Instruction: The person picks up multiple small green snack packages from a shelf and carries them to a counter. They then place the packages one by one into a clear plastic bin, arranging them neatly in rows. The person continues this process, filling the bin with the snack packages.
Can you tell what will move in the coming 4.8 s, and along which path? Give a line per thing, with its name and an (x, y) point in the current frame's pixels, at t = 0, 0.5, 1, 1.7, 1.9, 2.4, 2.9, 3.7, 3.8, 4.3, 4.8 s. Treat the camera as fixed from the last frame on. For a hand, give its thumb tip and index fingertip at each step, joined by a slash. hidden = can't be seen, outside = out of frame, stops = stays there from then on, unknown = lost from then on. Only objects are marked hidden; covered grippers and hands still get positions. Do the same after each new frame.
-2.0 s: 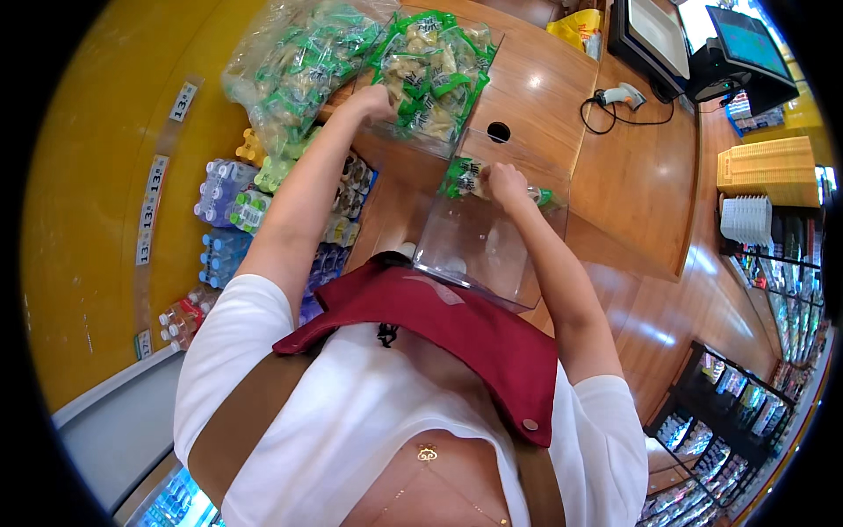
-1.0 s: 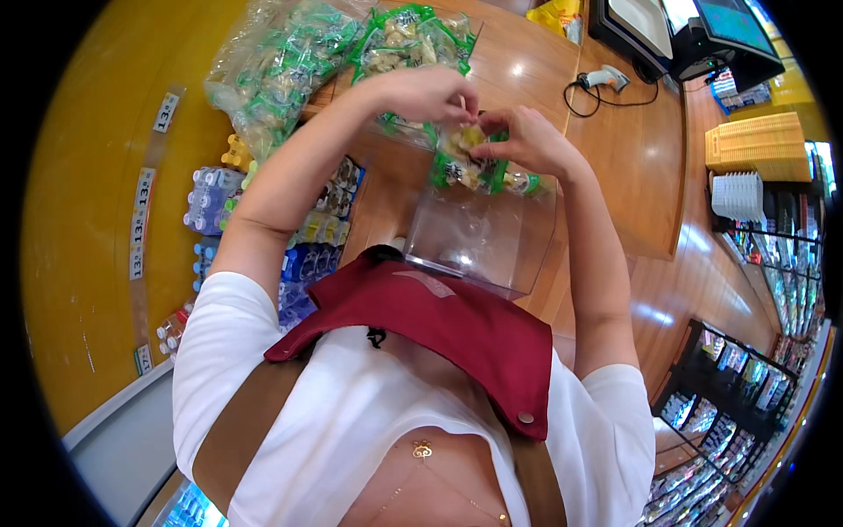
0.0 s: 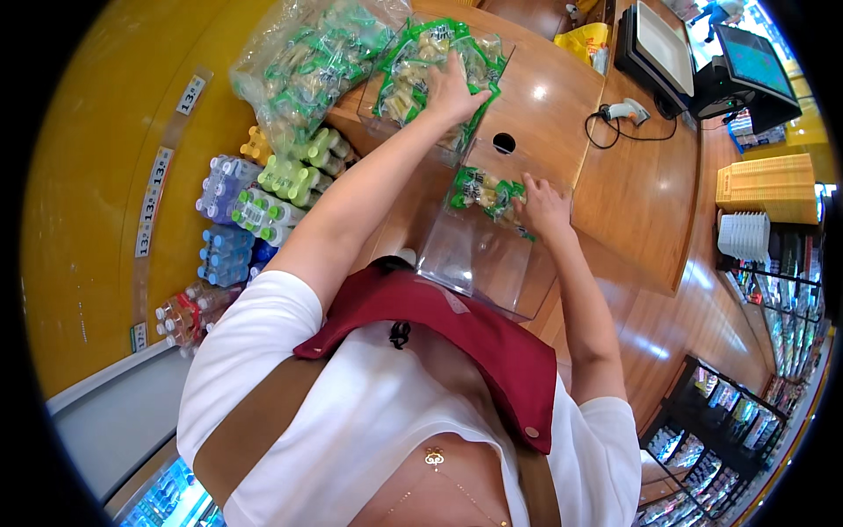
green snack packet: (428, 59) (436, 54) (519, 106) (498, 206) (480, 213) (481, 208) (476, 218) stops
green snack packet: hidden hidden hidden hidden hidden hidden hidden (447, 84) (442, 81) (529, 173) (526, 211)
left hand: (484, 93)/(450, 56) (452, 62)/(436, 47) (490, 87)/(500, 84) (482, 209)/(502, 190) (475, 212)/(482, 202) (488, 204)/(499, 176) (489, 152)/(497, 122) (450, 91)/(461, 75) (446, 86)/(455, 74) (508, 170)/(531, 159) (481, 218)/(500, 195)
right hand: (512, 202)/(525, 176) (499, 197)/(507, 168) (544, 148)/(583, 102) (540, 220)/(534, 213) (527, 212)/(525, 210) (511, 216)/(522, 187) (514, 217)/(539, 178) (514, 207)/(527, 173) (520, 200)/(533, 167) (539, 192)/(542, 158) (527, 224)/(527, 226)

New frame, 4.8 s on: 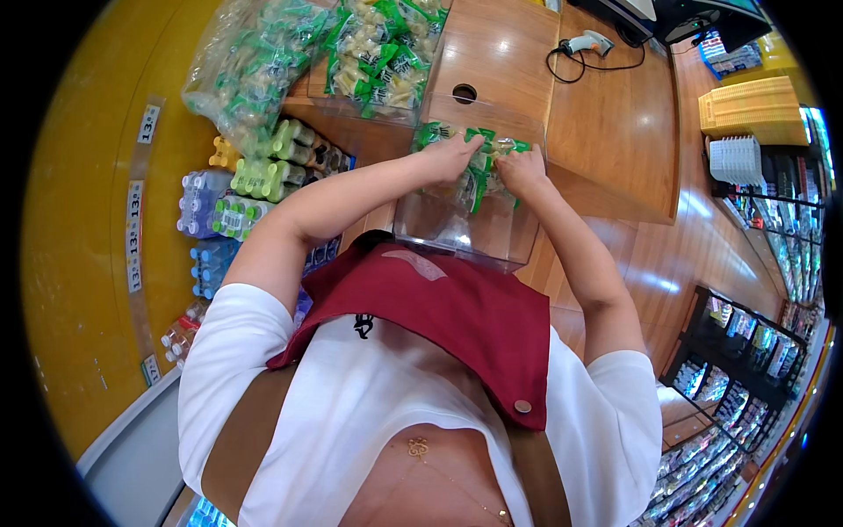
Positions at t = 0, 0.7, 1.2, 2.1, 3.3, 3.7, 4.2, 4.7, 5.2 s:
green snack packet: hidden hidden (369, 37) (378, 29) (497, 176) (494, 177) (487, 187) stops
green snack packet: hidden hidden hidden hidden hidden hidden (375, 74) (367, 72) (465, 118)
green snack packet: hidden hidden hidden hidden hidden hidden hidden (367, 55) (476, 35)
left hand: (456, 173)/(471, 146) (464, 158)/(474, 127) (380, 96)/(394, 77) (380, 49)/(367, 22) (449, 183)/(478, 146) (455, 192)/(479, 145) (364, 81)/(381, 65) (356, 74)/(349, 64) (459, 53)/(445, 48)
right hand: (505, 171)/(506, 173) (480, 187)/(492, 138) (491, 180)/(505, 132) (493, 135)/(501, 92) (497, 188)/(499, 169) (495, 189)/(505, 157) (490, 190)/(502, 136) (503, 178)/(514, 130) (484, 105)/(492, 79)

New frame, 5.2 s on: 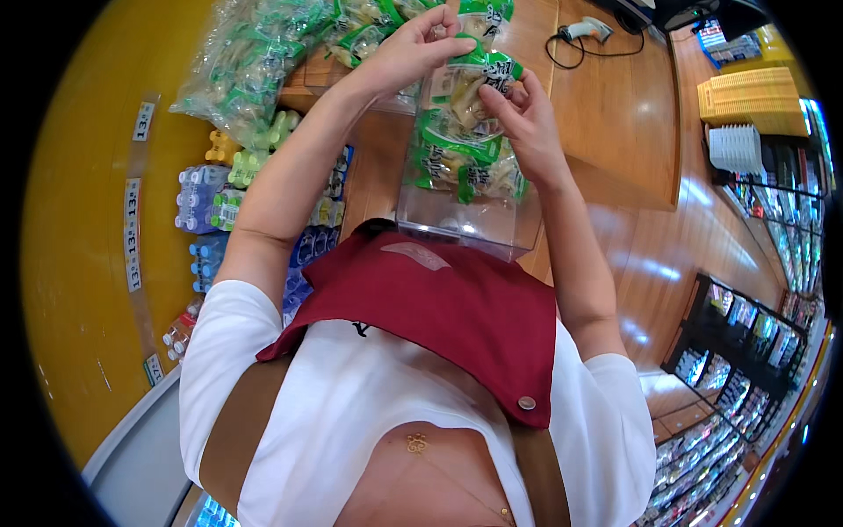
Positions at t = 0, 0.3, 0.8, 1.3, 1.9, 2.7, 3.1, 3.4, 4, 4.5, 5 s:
green snack packet: (469, 103) (512, 167) (501, 186) (491, 187) (491, 187) (491, 187) (491, 187) (491, 187) (491, 187) hidden hidden
green snack packet: (479, 21) (462, 128) (447, 171) (439, 178) (439, 178) (439, 178) (439, 178) (439, 178) (439, 178) hidden hidden
green snack packet: hidden hidden hidden hidden hidden hidden (361, 29) (363, 22) (436, 87) (481, 201) (476, 191)
left hand: (462, 38)/(447, 34) (468, 117)/(468, 106) (449, 177)/(453, 165) (410, 178)/(411, 129) (452, 177)/(469, 117) (451, 176)/(471, 133) (446, 100)/(450, 55) (361, 42)/(368, 30) (458, 62)/(458, 50) (440, 204)/(456, 187) (445, 181)/(451, 158)
right hand: (488, 90)/(495, 65) (524, 174)/(516, 141) (498, 190)/(498, 180) (531, 189)/(555, 157) (474, 211)/(484, 166) (483, 191)/(503, 146) (493, 196)/(515, 146) (506, 192)/(519, 146) (477, 114)/(511, 56) (502, 207)/(505, 180) (487, 208)/(495, 180)

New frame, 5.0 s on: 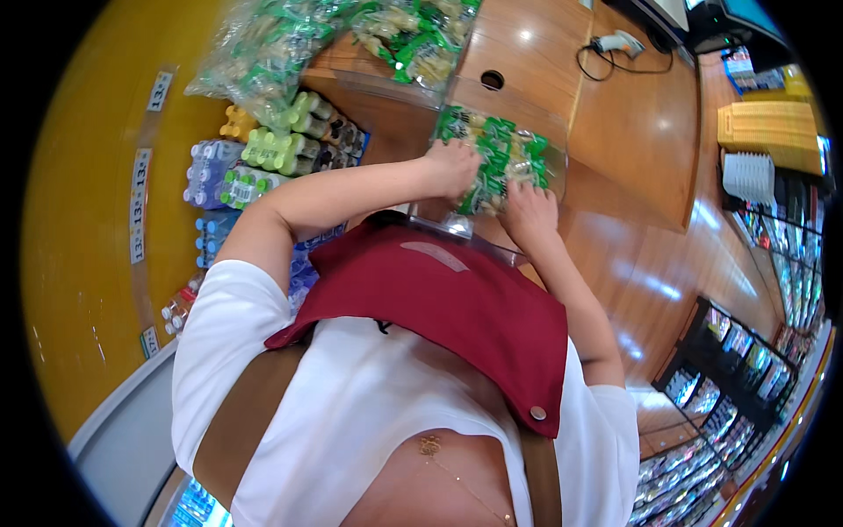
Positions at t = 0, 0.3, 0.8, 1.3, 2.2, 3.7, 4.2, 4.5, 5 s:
green snack packet: hidden (428, 61) (428, 62) (506, 131) (579, 158) (508, 220) (509, 228) (509, 228) (500, 217)
green snack packet: hidden hidden hidden (388, 39) (417, 34) (504, 163) (474, 196) (464, 201) (459, 197)
left hand: (463, 179)/(471, 157) (435, 50)/(444, 29) (425, 68)/(423, 58) (484, 130)/(490, 94) (439, 11)/(435, 2) (460, 137)/(453, 131) (467, 200)/(469, 171) (445, 192)/(457, 174) (470, 202)/(516, 163)
right hand: (502, 210)/(513, 183) (512, 201)/(522, 168) (504, 202)/(512, 172) (506, 158)/(543, 99) (608, 176)/(609, 158) (512, 228)/(510, 213) (500, 194)/(494, 187) (485, 187)/(488, 178) (477, 220)/(494, 224)

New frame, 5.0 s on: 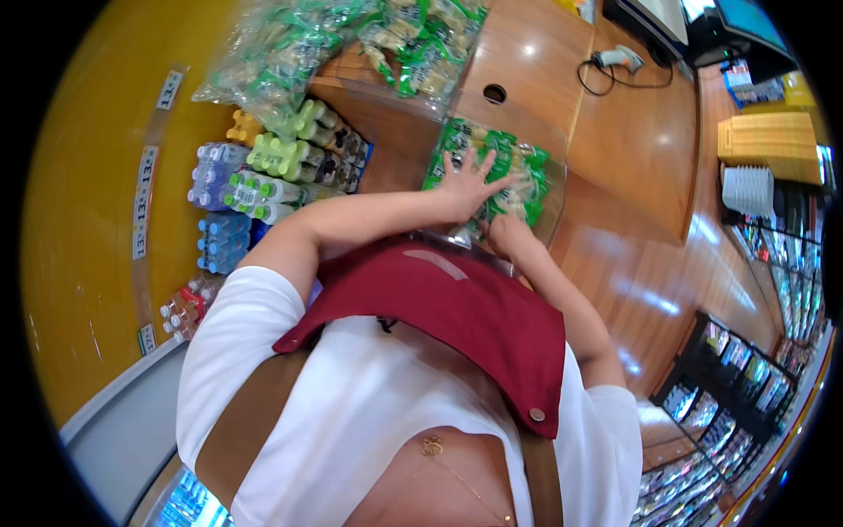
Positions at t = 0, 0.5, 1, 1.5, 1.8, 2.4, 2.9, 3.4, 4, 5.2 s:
green snack packet: hidden hidden (428, 71) (420, 68) (511, 86) (497, 221) (495, 222) (503, 226) (503, 226) hidden
green snack packet: hidden hidden hidden hidden hidden hidden (444, 69) (451, 69) (534, 169) (459, 225)
left hand: (472, 214)/(518, 177) (451, 63)/(464, 43) (434, 88)/(438, 39) (424, 83)/(413, 61) (499, 100)/(491, 70) (447, 220)/(450, 207) (453, 227)/(453, 207) (443, 92)/(464, 54) (521, 181)/(548, 158) (409, 65)/(400, 54)
right hand: (478, 231)/(495, 237) (506, 230)/(508, 233) (508, 232)/(507, 223) (497, 228)/(496, 211) (510, 143)/(513, 126) (522, 241)/(520, 226) (516, 243)/(512, 236) (527, 228)/(528, 210) (560, 161)/(535, 155) (484, 238)/(480, 227)

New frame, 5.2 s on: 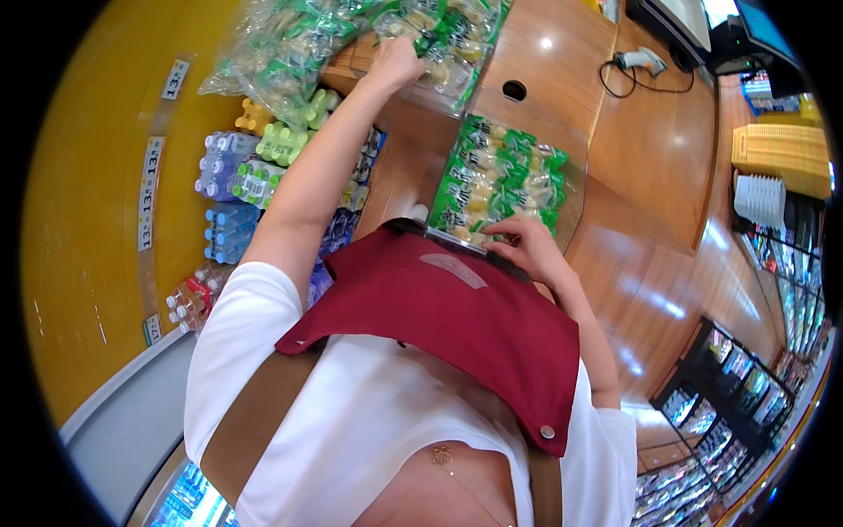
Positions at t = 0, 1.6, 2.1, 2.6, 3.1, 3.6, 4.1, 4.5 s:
green snack packet: (406, 40) (525, 237) (505, 242) (511, 244) (515, 248) (521, 243) (509, 247) (509, 247)
left hand: (414, 60)/(404, 48) (476, 238)/(476, 225) (478, 232)/(470, 220) (483, 233)/(479, 225) (493, 248)/(495, 241) (500, 243)/(499, 237) (539, 219)/(537, 175) (441, 0)/outside
right hand: (494, 244)/(490, 231) (543, 241)/(533, 219) (507, 249)/(494, 242) (504, 257)/(505, 247) (525, 239)/(524, 237) (530, 250)/(530, 249) (567, 208)/(566, 186) (570, 207)/(571, 182)

